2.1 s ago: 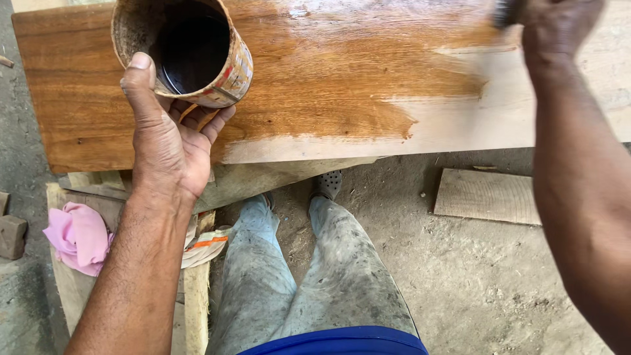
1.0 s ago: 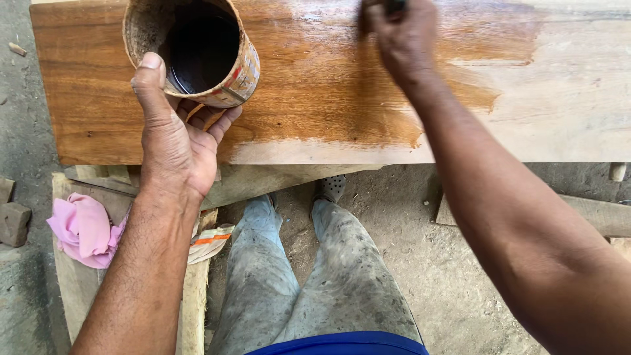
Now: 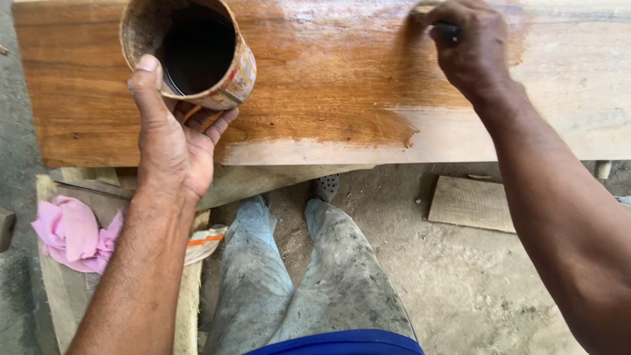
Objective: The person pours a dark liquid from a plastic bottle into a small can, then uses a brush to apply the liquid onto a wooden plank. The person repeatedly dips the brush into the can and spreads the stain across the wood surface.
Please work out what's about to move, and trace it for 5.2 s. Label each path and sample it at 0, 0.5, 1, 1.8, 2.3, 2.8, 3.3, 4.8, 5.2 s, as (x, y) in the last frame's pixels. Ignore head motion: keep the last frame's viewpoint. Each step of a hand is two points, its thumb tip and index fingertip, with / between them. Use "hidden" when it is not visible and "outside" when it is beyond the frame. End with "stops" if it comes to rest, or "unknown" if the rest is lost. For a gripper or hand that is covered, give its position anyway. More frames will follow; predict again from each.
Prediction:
small open can of wood stain: (188, 49) (190, 50) (91, 76) (149, 128) (228, 118) (256, 121) (249, 105) (223, 108) (214, 117)
paintbrush with dark handle: (434, 22) (437, 15) (267, 64) (301, 113) (410, 86) (265, 127) (398, 125) (554, 105) (360, 109)
left hand: (143, 58)/(188, 65) (147, 64)/(183, 69) (36, 111)/(98, 80) (113, 147)/(153, 138) (194, 134)/(219, 122) (232, 128)/(247, 123) (214, 110)/(231, 103) (190, 123)/(219, 117) (181, 135)/(211, 127)
right hand: (456, 6)/(443, 10) (448, 14)/(444, 12) (268, 62)/(266, 63) (309, 116)/(310, 116) (414, 92)/(420, 98) (259, 124)/(264, 122) (404, 126)/(411, 119) (553, 107)/(556, 105) (355, 103)/(358, 107)

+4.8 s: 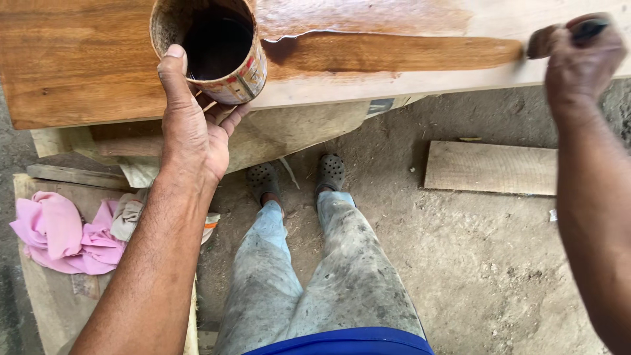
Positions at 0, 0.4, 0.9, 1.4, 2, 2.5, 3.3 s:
small open can of wood stain: (209, 44) (199, 56) (145, 77) (95, 88) (69, 88) (79, 87) (130, 68)
paintbrush with dark handle: (560, 37) (356, 52) (373, 45) (221, 47) (273, 58) (286, 61) (317, 35)
left hand: (172, 50)/(206, 64) (163, 65)/(197, 76) (100, 90)/(147, 94) (38, 102)/(101, 104) (13, 103)/(85, 104) (21, 101)/(90, 102) (79, 75)/(140, 82)
right hand: (559, 40)/(562, 37) (351, 45)/(355, 49) (368, 34)/(375, 34) (221, 46)/(225, 50) (269, 51)/(273, 52) (286, 54)/(290, 56) (315, 29)/(320, 31)

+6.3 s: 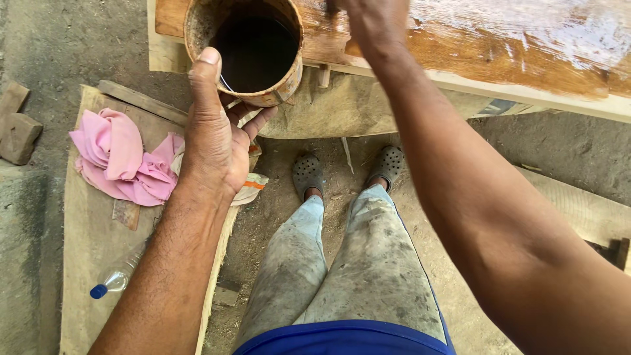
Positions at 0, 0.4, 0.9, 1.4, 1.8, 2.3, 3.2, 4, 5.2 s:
small open can of wood stain: (245, 46) (246, 45) (254, 43) (251, 43) (230, 47) (191, 53) (301, 48) (413, 60) (328, 67)
paintbrush with dark handle: (333, 7) (562, 71) (417, 61) (402, 67) (501, 73) (291, 29) (465, 76) (479, 93) (615, 98)
left hand: (208, 52)/(236, 61) (212, 51)/(236, 58) (222, 50)/(241, 58) (219, 50)/(240, 61) (195, 51)/(220, 60) (152, 58)/(192, 67) (280, 54)/(281, 60) (413, 64)/(383, 67) (315, 82)/(306, 81)
right hand: outside/(364, 2) (558, 65)/(560, 60) (423, 56)/(428, 58) (397, 60)/(402, 63) (502, 62)/(507, 62) (293, 28)/(298, 30) (474, 79)/(480, 80) (488, 97)/(490, 97) (616, 90)/(625, 87)

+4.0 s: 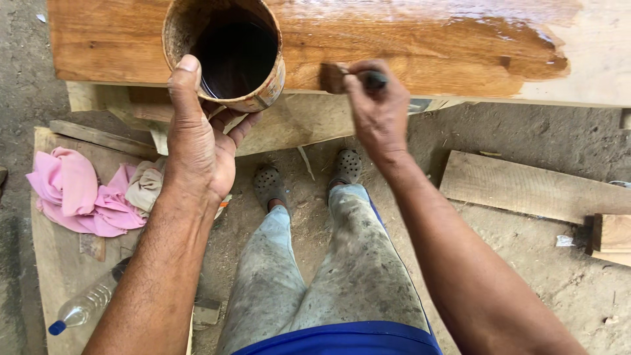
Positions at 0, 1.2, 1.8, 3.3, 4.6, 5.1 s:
small open can of wood stain: (225, 53) (139, 71) outside outside outside outside
paintbrush with dark handle: (352, 79) (488, 67) (119, 45) (146, 124) (96, 113) (237, 103)
left hand: (187, 57)/(220, 65) (90, 88)/(144, 88) outside outside outside outside
right hand: (361, 81)/(364, 81) (488, 59)/(493, 55) (116, 42)/(120, 43) (139, 126)/(142, 124) (75, 105)/(79, 101) (240, 101)/(247, 101)

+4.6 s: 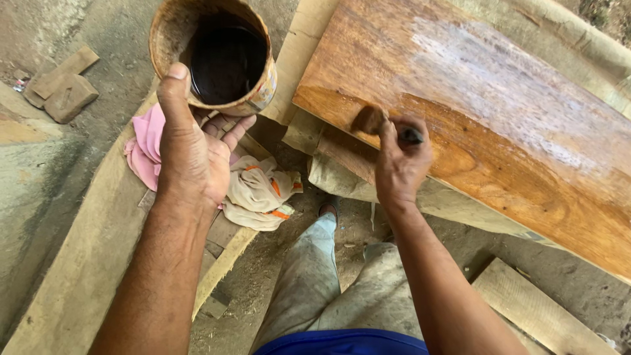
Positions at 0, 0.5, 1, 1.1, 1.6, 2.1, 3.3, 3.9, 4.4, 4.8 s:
small open can of wood stain: (213, 55) (218, 57) (222, 55) (224, 56) (221, 52) (222, 49) (222, 51) (221, 51) (238, 47) (236, 46)
paintbrush with dark handle: (387, 127) (475, 161) (368, 70) (347, 48) (340, 73) (349, 97) (344, 68) (342, 47) (414, 97) (442, 106)
left hand: (174, 64)/(203, 68) (181, 65)/(214, 68) (185, 66)/(216, 68) (186, 66)/(217, 68) (186, 59)/(215, 64) (185, 58)/(211, 63) (190, 59)/(215, 63) (189, 59)/(214, 66) (200, 59)/(227, 63) (201, 57)/(228, 60)
right hand: (374, 114)/(379, 111) (481, 161)/(487, 164) (368, 72)/(371, 74) (347, 51)/(349, 49) (352, 70)/(354, 68) (343, 90)/(344, 87) (358, 61)/(360, 58) (359, 42)/(361, 40) (426, 98)/(427, 98) (443, 97)/(443, 99)

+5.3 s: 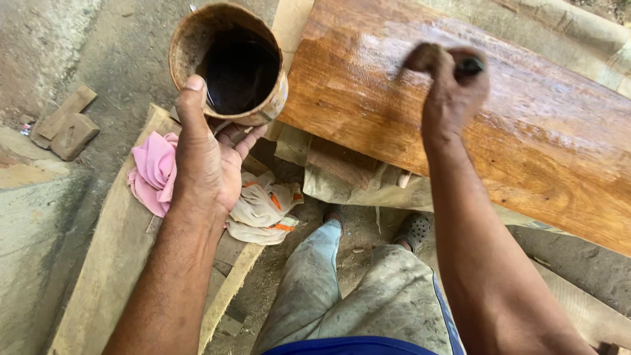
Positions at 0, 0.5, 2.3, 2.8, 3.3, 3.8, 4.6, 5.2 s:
small open can of wood stain: (229, 65) (223, 64) (225, 58) (243, 63) (247, 64) (271, 61) (267, 59) (314, 61)
paintbrush with dark handle: (441, 62) (356, 26) outside (564, 92) (426, 37) (362, 8) (351, 83) (396, 47)
left hand: (192, 79)/(221, 81) (190, 80)/(218, 82) (191, 77)/(221, 80) (208, 78)/(233, 79) (217, 78)/(237, 82) (244, 74)/(257, 77) (237, 68)/(252, 72) (292, 72)/(291, 74)
right hand: (431, 49)/(436, 51) (363, 23)/(364, 23) outside (583, 86)/(582, 75) (433, 29)/(445, 28) outside/(398, 4) (353, 82)/(354, 80) (394, 47)/(395, 51)

